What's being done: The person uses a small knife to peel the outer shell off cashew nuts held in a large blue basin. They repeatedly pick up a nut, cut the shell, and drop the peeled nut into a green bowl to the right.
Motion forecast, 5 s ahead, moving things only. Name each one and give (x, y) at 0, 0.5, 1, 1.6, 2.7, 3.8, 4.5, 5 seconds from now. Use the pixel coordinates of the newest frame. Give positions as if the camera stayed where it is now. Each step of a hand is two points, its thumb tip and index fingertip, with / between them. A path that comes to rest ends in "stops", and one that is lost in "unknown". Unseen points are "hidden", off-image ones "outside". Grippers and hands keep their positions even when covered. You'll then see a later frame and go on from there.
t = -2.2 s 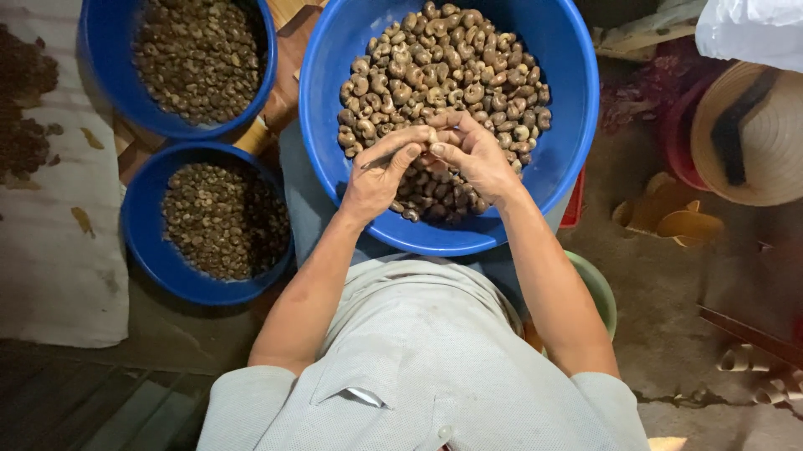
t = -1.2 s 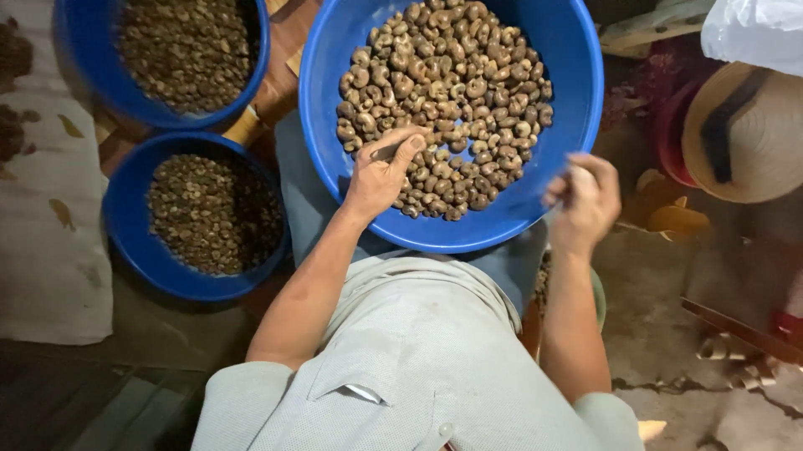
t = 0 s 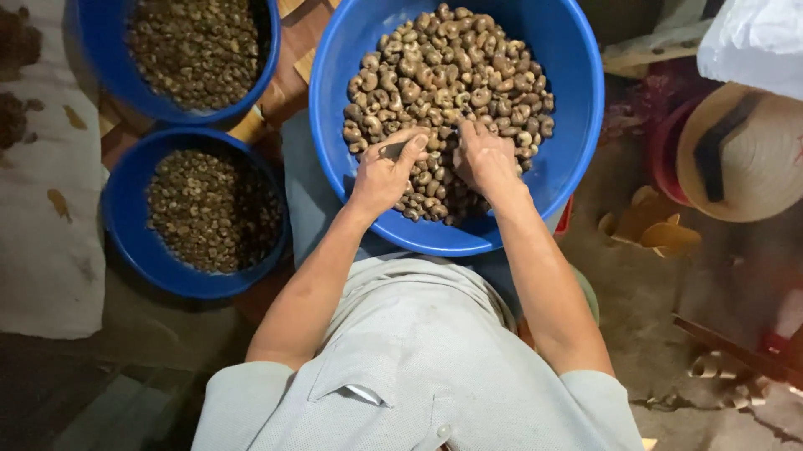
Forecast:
small dark knife: (393, 150) (384, 152) (398, 158) (397, 159) (396, 158) (398, 159) (407, 160) (409, 161)
cashew nut: hidden (448, 135) (449, 126) (446, 129) (447, 128) (448, 131) (592, 247) hidden
left hand: (419, 137)/(427, 130) (411, 135)/(422, 126) (429, 143)/(441, 126) (428, 145)/(443, 130) (425, 142)/(438, 125) (429, 146)/(440, 133) (430, 148)/(440, 144) (435, 151)/(441, 144)
right hand: (461, 150)/(468, 135) (451, 136)/(456, 128) (450, 136)/(445, 119) (449, 141)/(449, 125) (449, 138)/(441, 117) (456, 128)/(441, 126) (604, 239)/(590, 246) (588, 234)/(601, 223)

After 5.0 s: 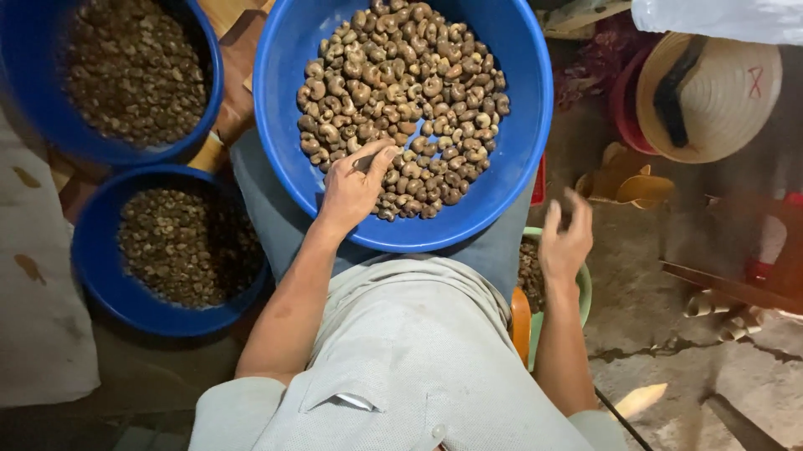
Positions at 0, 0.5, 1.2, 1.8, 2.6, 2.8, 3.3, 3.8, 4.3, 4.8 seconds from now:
small dark knife: (364, 163) (362, 156) (368, 147) (374, 136) (368, 137) (364, 141) (352, 135) (345, 125) (359, 137) (362, 141)
large blue basin of cashews: (404, 104) (404, 104) (405, 91) (401, 90) (405, 97) (404, 100) (413, 97) (417, 91) (412, 95) (405, 89)
left hand: (386, 148)/(394, 140) (386, 147)/(389, 142) (395, 139)/(394, 136) (395, 132)/(399, 132) (387, 139)/(388, 139) (387, 142)/(388, 139) (386, 131)/(380, 118) (375, 122)/(371, 111) (391, 134)/(390, 123) (381, 133)/(384, 124)
right hand: (557, 203)/(569, 189) (447, 130)/(453, 112) (457, 159)/(465, 145) (449, 179)/(456, 174) (445, 185)/(453, 177) (443, 182)/(450, 173) (443, 181)/(449, 173) (446, 176)/(449, 172) (439, 174)/(446, 166) (439, 179)/(447, 180)

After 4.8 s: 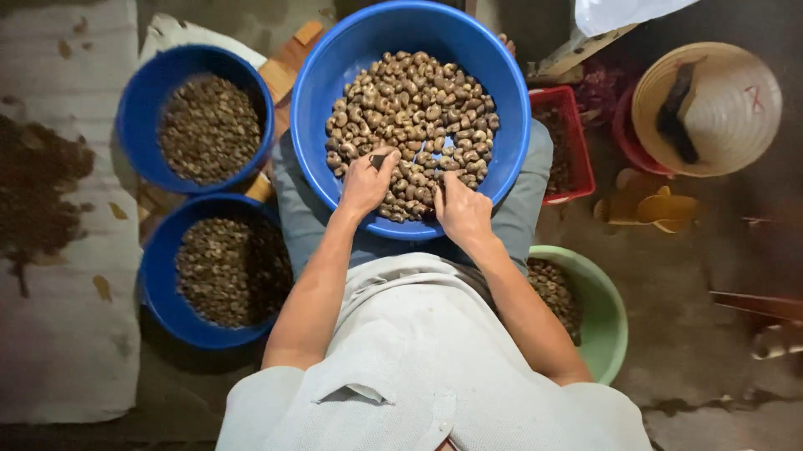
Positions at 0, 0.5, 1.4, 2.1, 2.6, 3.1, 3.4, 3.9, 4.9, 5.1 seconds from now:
small dark knife: (378, 160) (370, 137) (384, 127) (379, 128) (381, 126) (385, 125) (388, 124) (392, 129) (382, 128) (385, 130)
cashew nut: hidden (424, 125) (421, 115) (421, 115) (422, 111) (425, 114) (549, 140) hidden hidden hidden
left hand: (391, 152)/(396, 149) (386, 121)/(395, 117) (413, 114)/(421, 108) (409, 114)/(414, 107) (406, 111)/(414, 106) (411, 113)/(416, 108) (405, 111)/(411, 106) (408, 117)/(412, 115) (405, 118)/(414, 115) (410, 118)/(422, 114)
right hand: (441, 189)/(448, 190) (429, 127)/(427, 123) (431, 122)/(423, 111) (428, 121)/(423, 113) (432, 113)/(424, 116) (431, 114)/(426, 110) (555, 138)/(560, 131) (569, 240)/(588, 242) (430, 133)/(429, 115) (430, 135)/(429, 116)

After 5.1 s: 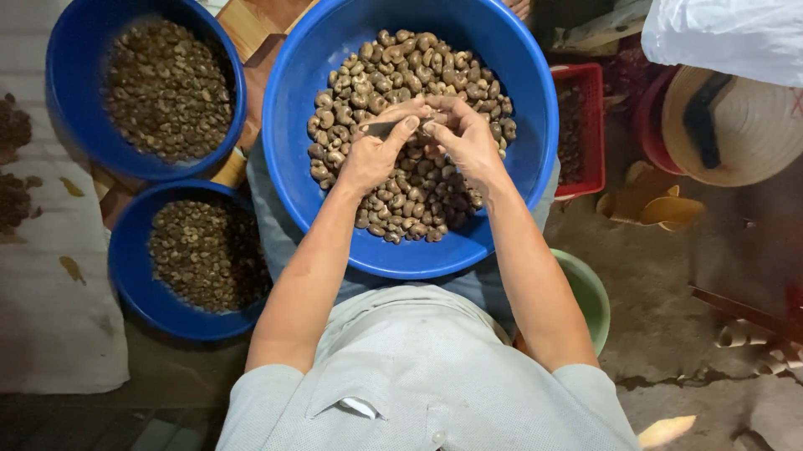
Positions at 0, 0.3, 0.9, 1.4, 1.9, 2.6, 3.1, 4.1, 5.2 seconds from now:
cashew nut: (425, 121) (428, 122) (428, 118) (423, 119) (420, 115) (422, 115) (428, 120) (584, 175) hidden
left hand: (413, 117)/(428, 109) (412, 114)/(423, 105) (411, 115)/(421, 104) (412, 115)/(421, 108) (404, 112)/(414, 105) (405, 113)/(417, 104) (417, 117)/(426, 106) (412, 113)/(417, 107) (406, 110)/(406, 101)
right hand: (434, 128)/(433, 101) (433, 127)/(428, 103) (434, 125)/(431, 102) (430, 123)/(427, 103) (432, 120)/(429, 99) (435, 118)/(429, 113) (434, 119)/(427, 102) (587, 179)/(592, 166) (431, 140)/(418, 128)

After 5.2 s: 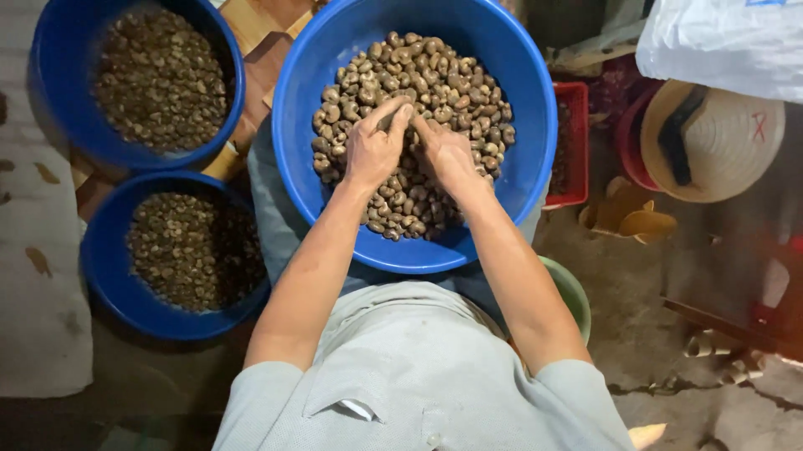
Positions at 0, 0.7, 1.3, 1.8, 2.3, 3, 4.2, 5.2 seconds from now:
small dark knife: (385, 121) (380, 121) (375, 122) (372, 120) (378, 123) (382, 126) (360, 116) (390, 120)
left hand: (408, 109)/(408, 100) (402, 110)/(404, 102) (408, 109)/(416, 99) (407, 106)/(418, 96) (414, 112)/(422, 100) (418, 115)/(421, 102) (412, 97)/(399, 93) (420, 107)/(427, 101)
right hand: (430, 141)/(417, 128) (423, 144)/(419, 131) (424, 115)/(431, 102) (432, 111)/(422, 95) (434, 109)/(423, 90) (428, 114)/(423, 96) (421, 112)/(414, 96) (435, 110)/(426, 104)

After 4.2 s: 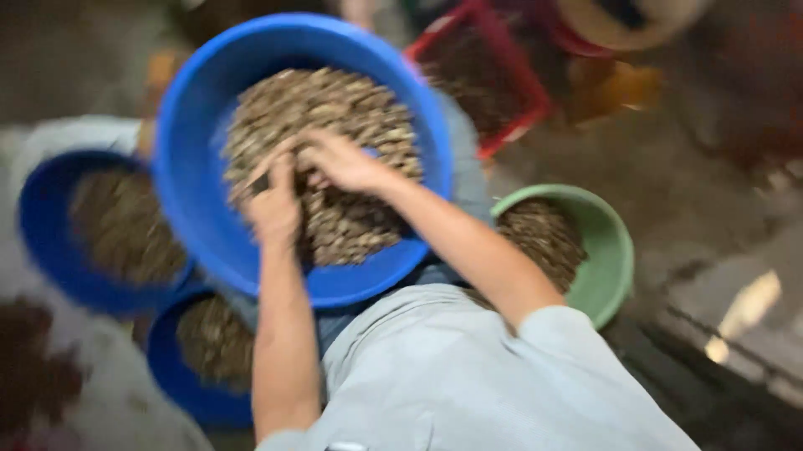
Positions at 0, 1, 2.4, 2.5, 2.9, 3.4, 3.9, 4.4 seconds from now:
small dark knife: (260, 183) (276, 177) (280, 177) (284, 176) (274, 179) (261, 188) stops
cashew nut: hidden hidden hidden hidden (318, 146) (302, 145) (299, 148) (303, 137)
left hand: (292, 142)/(286, 142) (291, 152)/(299, 142) (287, 159)/(294, 149) (286, 158)/(295, 148) (286, 155)/(296, 141) (285, 159)/(292, 146) stops
right hand: (308, 149)/(301, 136) (316, 141)/(310, 139) (356, 153)/(352, 145) (362, 153)/(349, 149) (325, 149)/(323, 140) (315, 141)/(304, 131) (309, 147)/(303, 134) (319, 134)/(310, 130)

